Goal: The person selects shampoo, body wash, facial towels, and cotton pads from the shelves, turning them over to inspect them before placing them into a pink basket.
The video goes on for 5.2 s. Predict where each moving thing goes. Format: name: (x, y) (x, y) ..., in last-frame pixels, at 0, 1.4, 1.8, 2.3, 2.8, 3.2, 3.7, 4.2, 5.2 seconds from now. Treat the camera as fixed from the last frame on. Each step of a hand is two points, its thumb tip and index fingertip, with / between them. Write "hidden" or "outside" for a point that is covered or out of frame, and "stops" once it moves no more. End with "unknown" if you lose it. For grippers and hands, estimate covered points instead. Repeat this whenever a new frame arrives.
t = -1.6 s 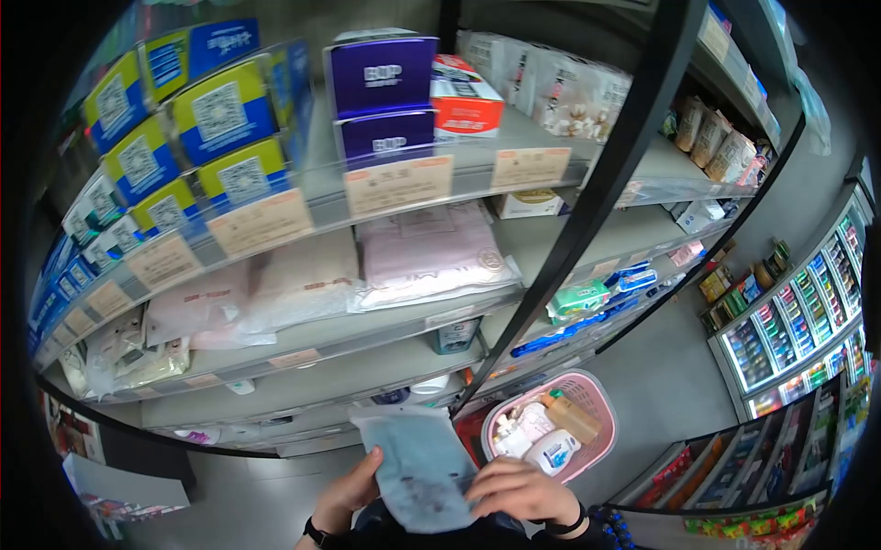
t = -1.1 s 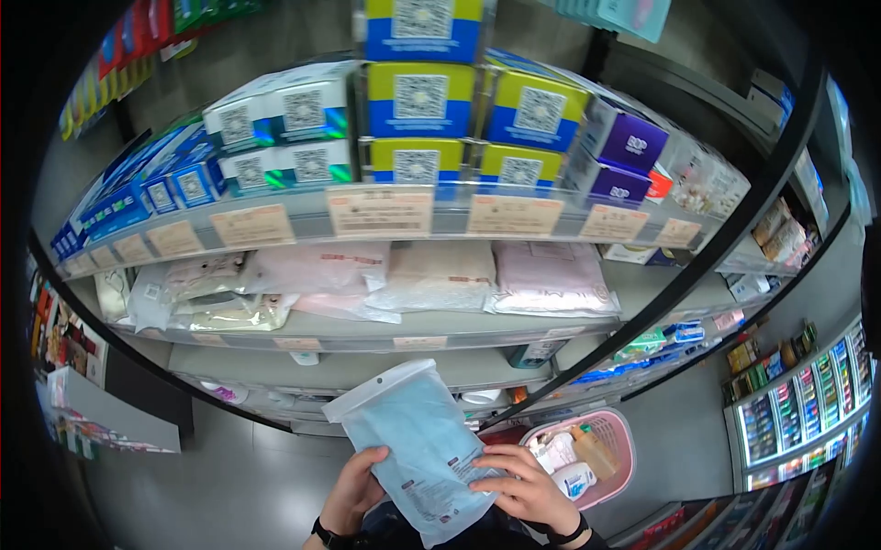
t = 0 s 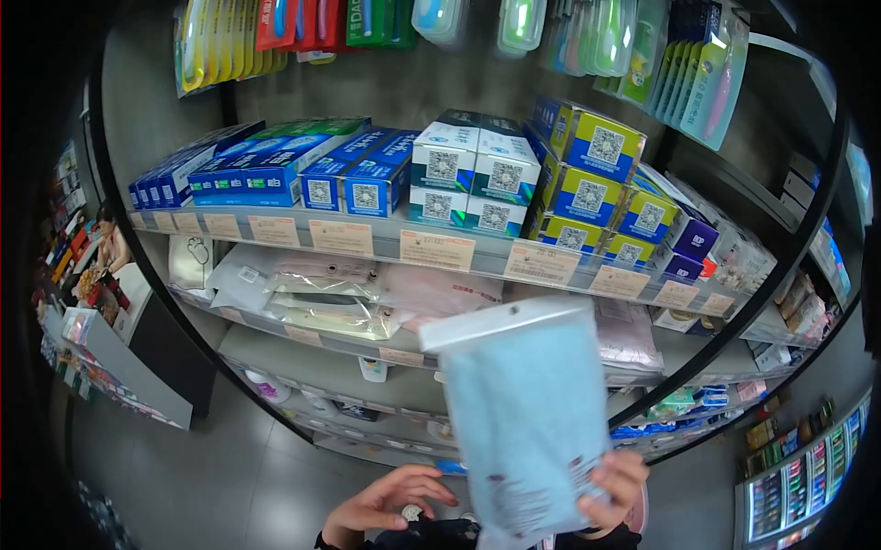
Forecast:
light blue towel in plastic pack: (526, 417) (475, 460) (481, 458) (482, 458) (487, 462) (490, 463) (492, 463) (496, 464) (478, 459)
left hand: (409, 524)/(438, 472) (443, 505)/(447, 462) (459, 507)/(459, 460) (469, 512)/(465, 460) (472, 519)/(467, 464) (474, 520)/(469, 463) (475, 521)/(471, 466) (475, 525)/(474, 466) (458, 488)/(455, 461)
right hand: (571, 503)/(574, 504) (522, 506)/(508, 494) (532, 502)/(523, 486) (536, 499)/(527, 484) (542, 505)/(534, 488) (543, 506)/(537, 488) (546, 504)/(539, 487) (552, 503)/(548, 488) outside

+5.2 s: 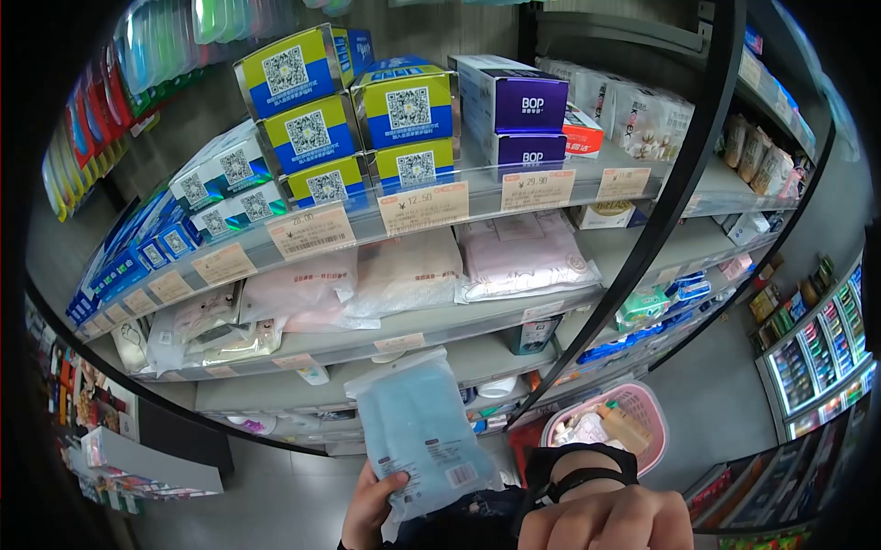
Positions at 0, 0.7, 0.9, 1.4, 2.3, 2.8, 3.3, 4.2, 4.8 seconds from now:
light blue towel in plastic pack: (420, 437) (422, 435) (422, 434) (420, 435) (420, 433) (416, 440) (497, 339) (397, 358) (273, 365)
left hand: (404, 474)/(400, 444) (408, 475)/(402, 443) (407, 473)/(401, 441) (408, 473)/(403, 443) (407, 477)/(398, 445) (396, 487)/(389, 442) (378, 512)/(385, 477) (327, 518)/(328, 464) (197, 422)/(196, 362)

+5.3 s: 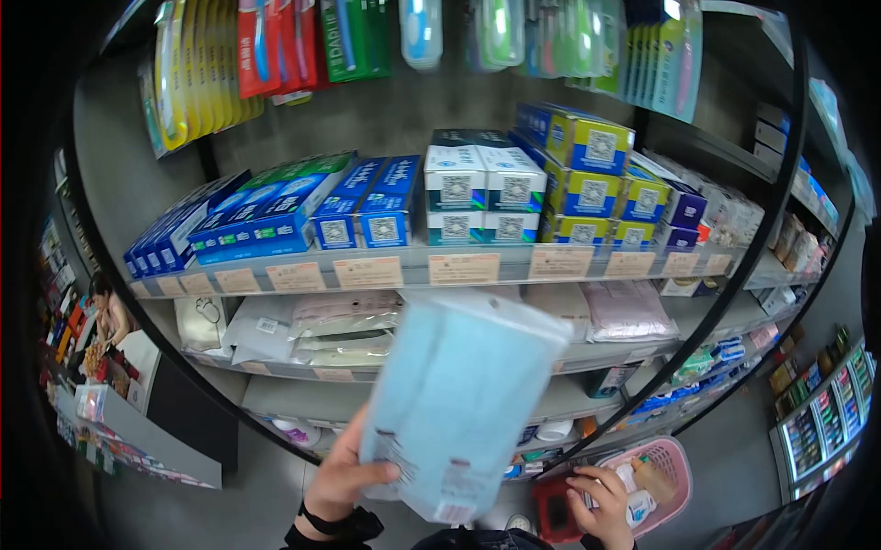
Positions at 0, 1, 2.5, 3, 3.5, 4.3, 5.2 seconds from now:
light blue towel in plastic pack: (461, 403) (557, 445) (544, 310) (567, 302) stops
left hand: (395, 470)/(389, 395) (480, 518)/(501, 517) (534, 504)/(543, 485) (573, 469)/(575, 458) (616, 467)/(619, 456) (602, 480)/(607, 468) (579, 489)/(579, 481)
right hand: (571, 493)/(574, 482) (573, 505)/(545, 460) (590, 329)/(589, 296) (681, 426)/(680, 420) (634, 501)/(650, 502) (633, 498)/(629, 505) (678, 480)/(669, 481)

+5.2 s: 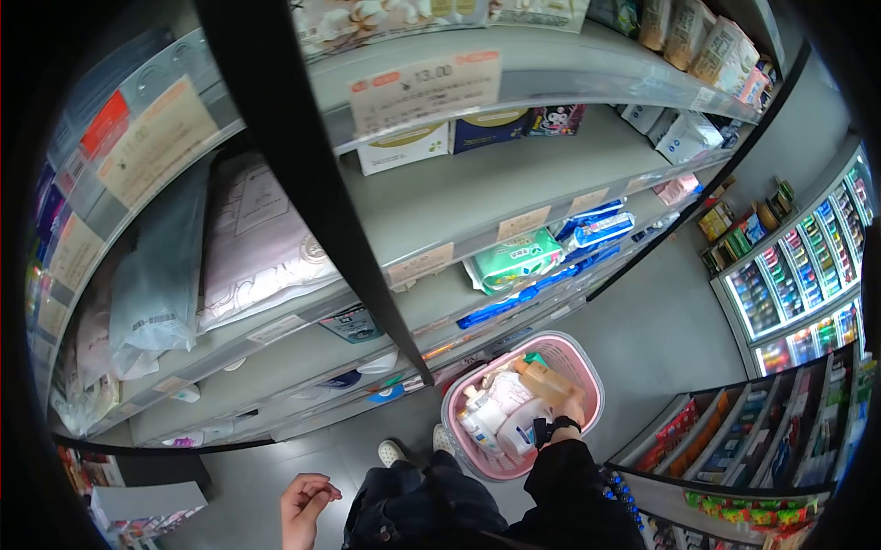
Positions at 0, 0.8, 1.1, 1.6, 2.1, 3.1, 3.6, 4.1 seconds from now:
amber bottle with orange cap: (549, 386) (526, 411) (448, 460) (221, 520) (206, 510) (225, 424) (261, 408) hidden
left hand: (326, 494)/(328, 482) (322, 491)/(323, 477) (287, 498)/(290, 486) (217, 514)/(222, 490) (215, 509)/(204, 478) (246, 419)/(235, 408) (252, 405)/(247, 398) (272, 451)/(264, 442)
right hand: (581, 388)/(571, 387) (551, 421)/(556, 411) (502, 474)/(509, 450) (280, 532)/(282, 501) (268, 527)/(270, 503) (369, 526)/(373, 516) (474, 466)/(478, 458) (474, 415)/(487, 396)

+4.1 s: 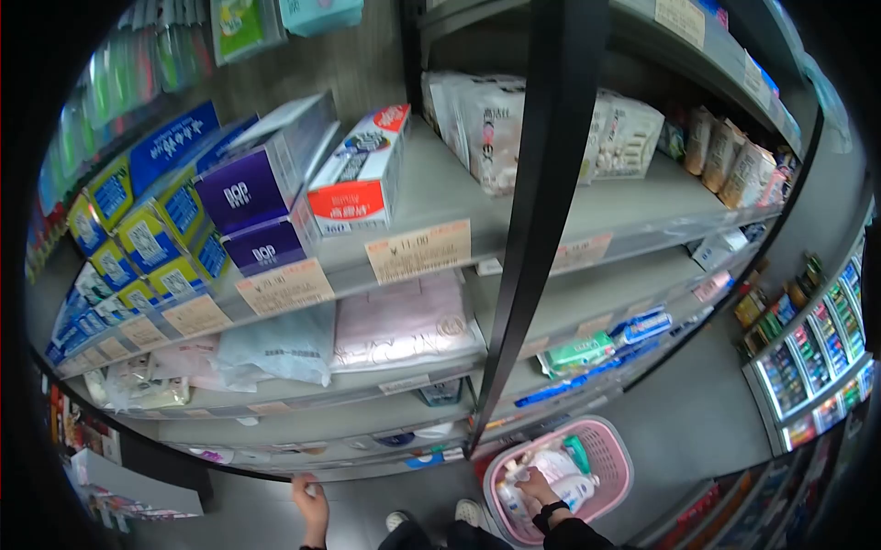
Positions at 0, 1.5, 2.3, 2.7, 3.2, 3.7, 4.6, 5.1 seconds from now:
white bottle with pink label: (522, 481) (509, 516) (391, 489) (331, 415) (307, 403) stops
white pump bottle with blue label: (573, 491) (573, 491) (573, 491) (573, 491) (573, 491) (560, 497) (558, 478) (559, 485)
left hand: (316, 487)/(311, 477) (419, 509)/(431, 486) (397, 509)/(397, 470) (347, 424)/(327, 400) (330, 408)/(310, 394) (323, 417)/(302, 401) (317, 495)/(315, 491) (339, 510)/(338, 508)
right hand: (513, 484)/(526, 469) (561, 502)/(559, 476) (435, 489)/(433, 465) (489, 498)/(483, 486) (544, 504)/(541, 494) (551, 496)/(577, 494) (570, 477)/(552, 477) (567, 480)/(559, 480)

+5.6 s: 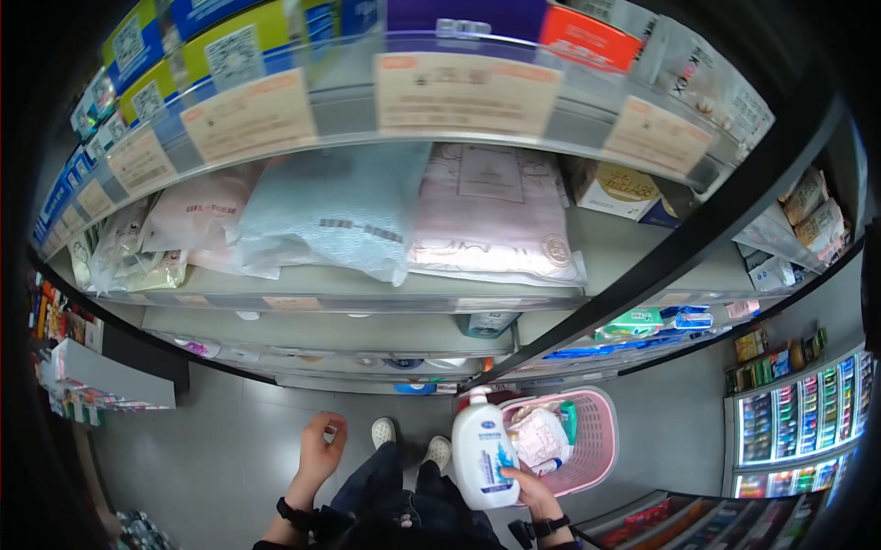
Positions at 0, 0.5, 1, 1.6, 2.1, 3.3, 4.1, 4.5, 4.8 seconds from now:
white pump bottle with blue label: (485, 454) (447, 379) hidden hidden hidden (446, 385) (450, 421) (452, 407) (456, 407)
left hand: (342, 428)/(342, 423) (291, 440)/(291, 436) (284, 442)/(284, 439) (302, 440)/(303, 438) (331, 449)/(332, 446) (364, 457)/(363, 447) (446, 432)/(444, 410) (440, 419)/(438, 399) (440, 440)/(429, 399)
right hand: (500, 471)/(494, 453) (460, 361)/(463, 354) (451, 337)/(458, 328) (443, 351)/(450, 339) (468, 401)/(478, 390) (446, 399)/(449, 391) (454, 457)/(454, 437) (457, 437)/(456, 424) (462, 438)/(463, 424)

